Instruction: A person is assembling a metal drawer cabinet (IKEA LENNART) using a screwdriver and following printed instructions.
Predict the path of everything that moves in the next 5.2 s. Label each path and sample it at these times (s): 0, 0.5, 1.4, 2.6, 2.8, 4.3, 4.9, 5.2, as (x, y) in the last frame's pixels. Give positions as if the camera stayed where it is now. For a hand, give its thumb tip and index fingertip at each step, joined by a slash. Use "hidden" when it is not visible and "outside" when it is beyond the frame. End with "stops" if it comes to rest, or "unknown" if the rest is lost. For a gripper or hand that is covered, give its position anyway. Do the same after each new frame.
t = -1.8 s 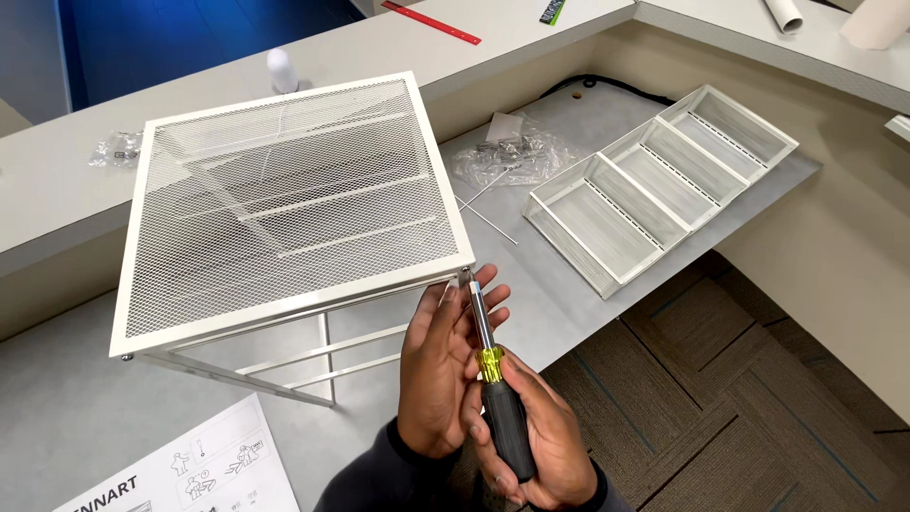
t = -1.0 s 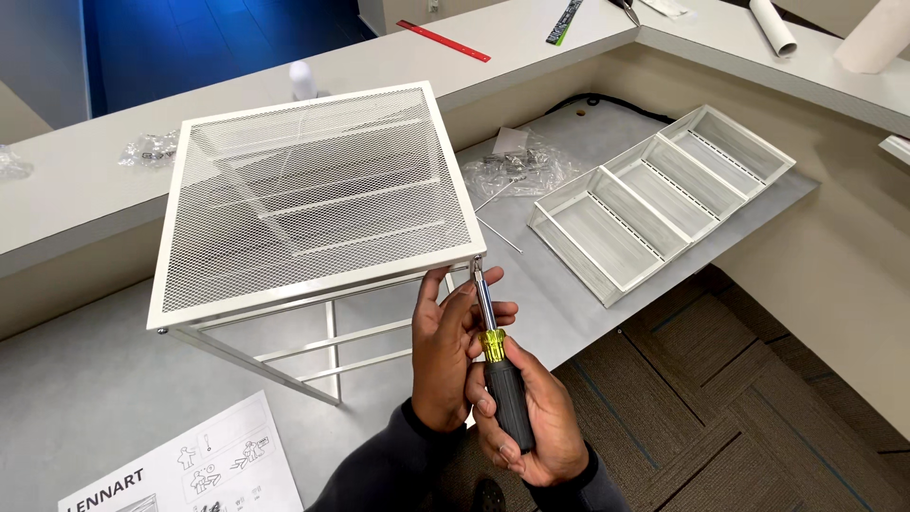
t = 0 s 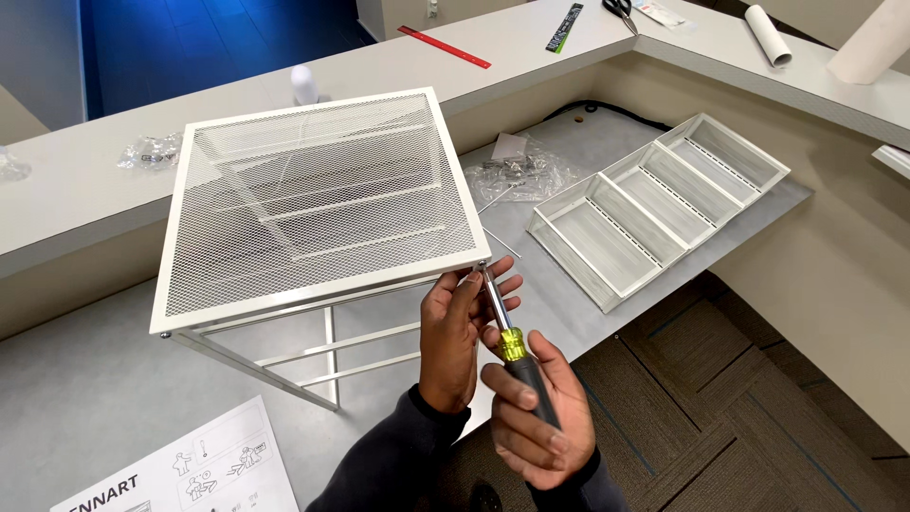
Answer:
black and yellow screwdriver: (515, 351) (516, 337) (504, 332) (521, 324) (521, 323) (542, 301) (544, 296) (547, 291)
white metal cabinet frame with mesh top: (317, 203) (320, 198) (317, 194) (315, 195) (316, 194) (323, 185) stops
left hand: (476, 274)/(492, 264) (479, 267)/(492, 261) (490, 263)/(492, 251) (488, 247)/(494, 240) (490, 240)/(497, 237) (506, 222)/(510, 218) (509, 217)/(511, 216) (508, 213)/(511, 213)
right hand: (531, 335)/(498, 340) (497, 341)/(502, 335) (508, 355)/(502, 313) (535, 349)/(527, 340) (532, 353)/(522, 340) (537, 331)/(569, 312) (543, 320)/(564, 298) (563, 312)/(560, 298)

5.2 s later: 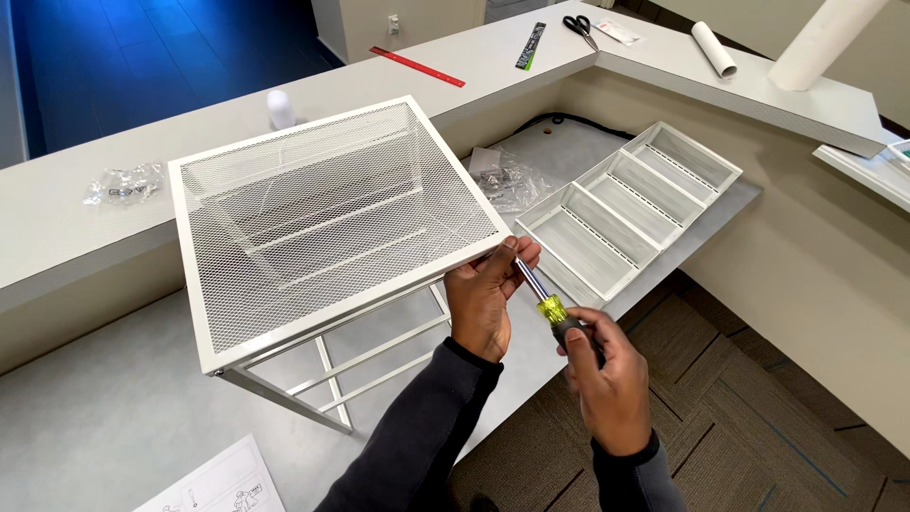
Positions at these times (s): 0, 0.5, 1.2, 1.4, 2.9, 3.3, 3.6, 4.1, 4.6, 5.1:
black and yellow screwdriver: (555, 313) (563, 311) (555, 314) (554, 317) (554, 321) (551, 320) (551, 318) (547, 330) (548, 325) (546, 322)
right hand: (572, 333)/(567, 319) (571, 339)/(598, 301) (579, 327)/(561, 357) (553, 341)/(580, 334) (580, 337)/(559, 328) (584, 329)/(551, 337) (577, 346)/(560, 335) (581, 330)/(540, 344) (580, 341)/(533, 337) (570, 348)/(558, 324)

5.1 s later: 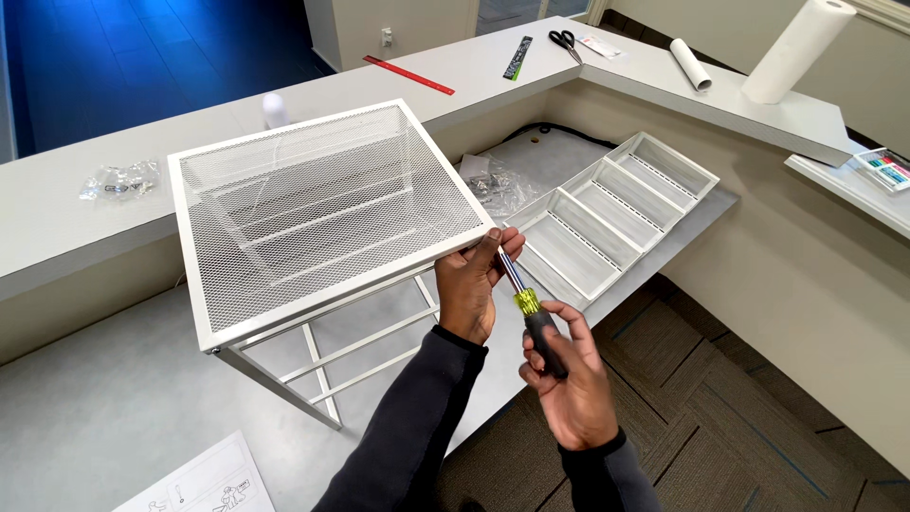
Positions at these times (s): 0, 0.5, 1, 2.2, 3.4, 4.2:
right hand: (552, 329)/(541, 308) (559, 323)/(519, 328) (550, 328)/(529, 326) (545, 324)/(526, 324) (553, 324)/(560, 305) (568, 318)/(548, 312)

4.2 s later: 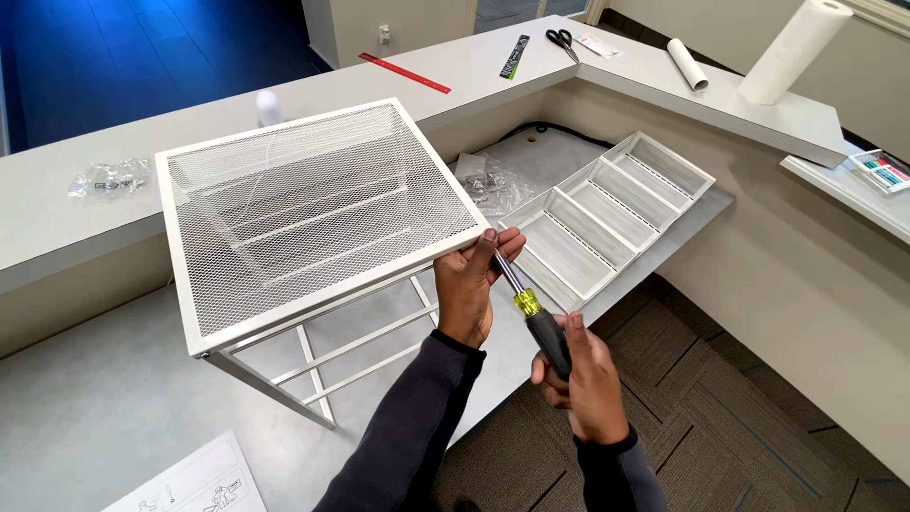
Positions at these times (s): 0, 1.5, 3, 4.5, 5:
black and yellow screwdriver: (529, 307) (537, 295) (399, 478) (299, 432) (302, 416)
white metal cabinet frame with mesh top: (310, 215) (315, 209) (353, 199) stops
left hand: (492, 229)/(493, 229) (499, 223)/(505, 223) (227, 431)/(229, 416) (191, 348)/(243, 346) (200, 342)/(244, 343)
right hand: (561, 322)/(541, 316) (538, 319)/(561, 286) (400, 491)/(393, 478) (294, 455)/(298, 432) (336, 434)/(283, 417)

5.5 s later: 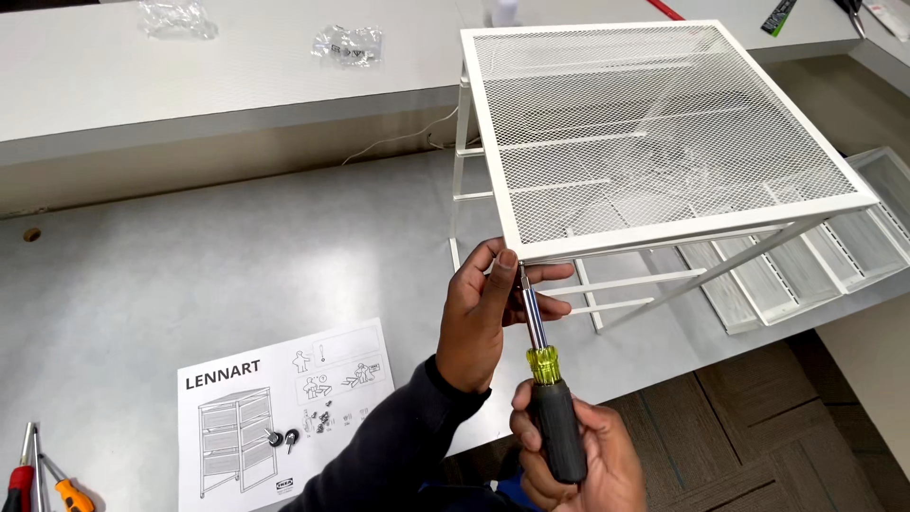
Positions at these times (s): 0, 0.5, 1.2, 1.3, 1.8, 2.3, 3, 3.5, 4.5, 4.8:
black and yellow screwdriver: (545, 370) (543, 359) (536, 355) (536, 354) (542, 354) (537, 357) (533, 358) (532, 354) stops
left hand: (506, 253)/(524, 259) (503, 245)/(520, 257) (503, 243)/(516, 251) (504, 242)/(516, 251) (503, 243)/(515, 255) (499, 251)/(512, 259) (499, 249)/(515, 255) (499, 244)/(515, 255) (521, 244)/(525, 249) (527, 245)/(525, 249)
right hand: (573, 399)/(515, 398) (575, 393)/(523, 390) (563, 391)/(521, 396) (567, 386)/(523, 388) (568, 381)/(524, 380) (563, 391)/(518, 388) (551, 389)/(522, 390) (566, 378)/(503, 372) (540, 389)/(514, 382) (549, 392)/(509, 377)

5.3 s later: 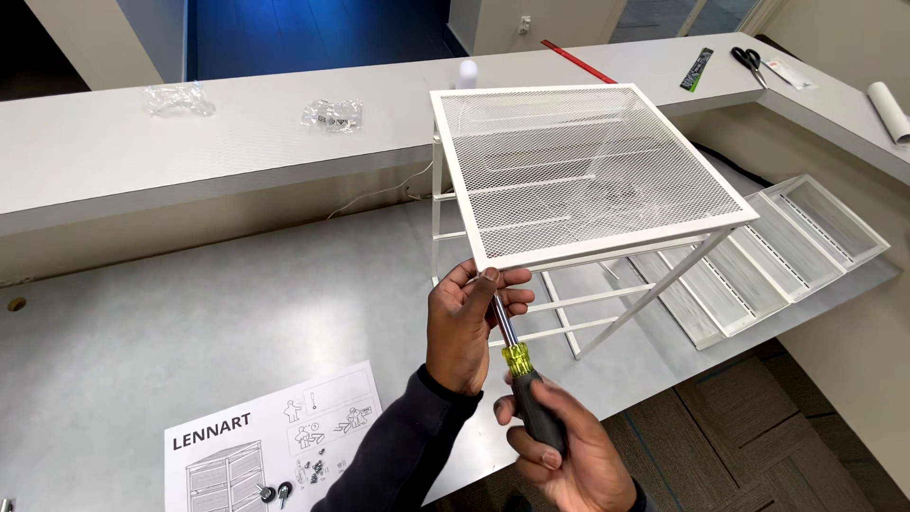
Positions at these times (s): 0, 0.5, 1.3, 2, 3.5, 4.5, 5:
left hand: (494, 267)/(500, 269) (494, 265)/(497, 269) (472, 261)/(485, 273) (480, 263)/(488, 275) (496, 265)/(498, 269) (498, 264)/(500, 267) (491, 255)/(496, 260)
right hand: (535, 390)/(512, 389) (544, 388)/(499, 386) (545, 395)/(502, 388) (545, 398)/(501, 388) (533, 386)/(498, 387) (526, 387)/(496, 381) (533, 374)/(484, 380)

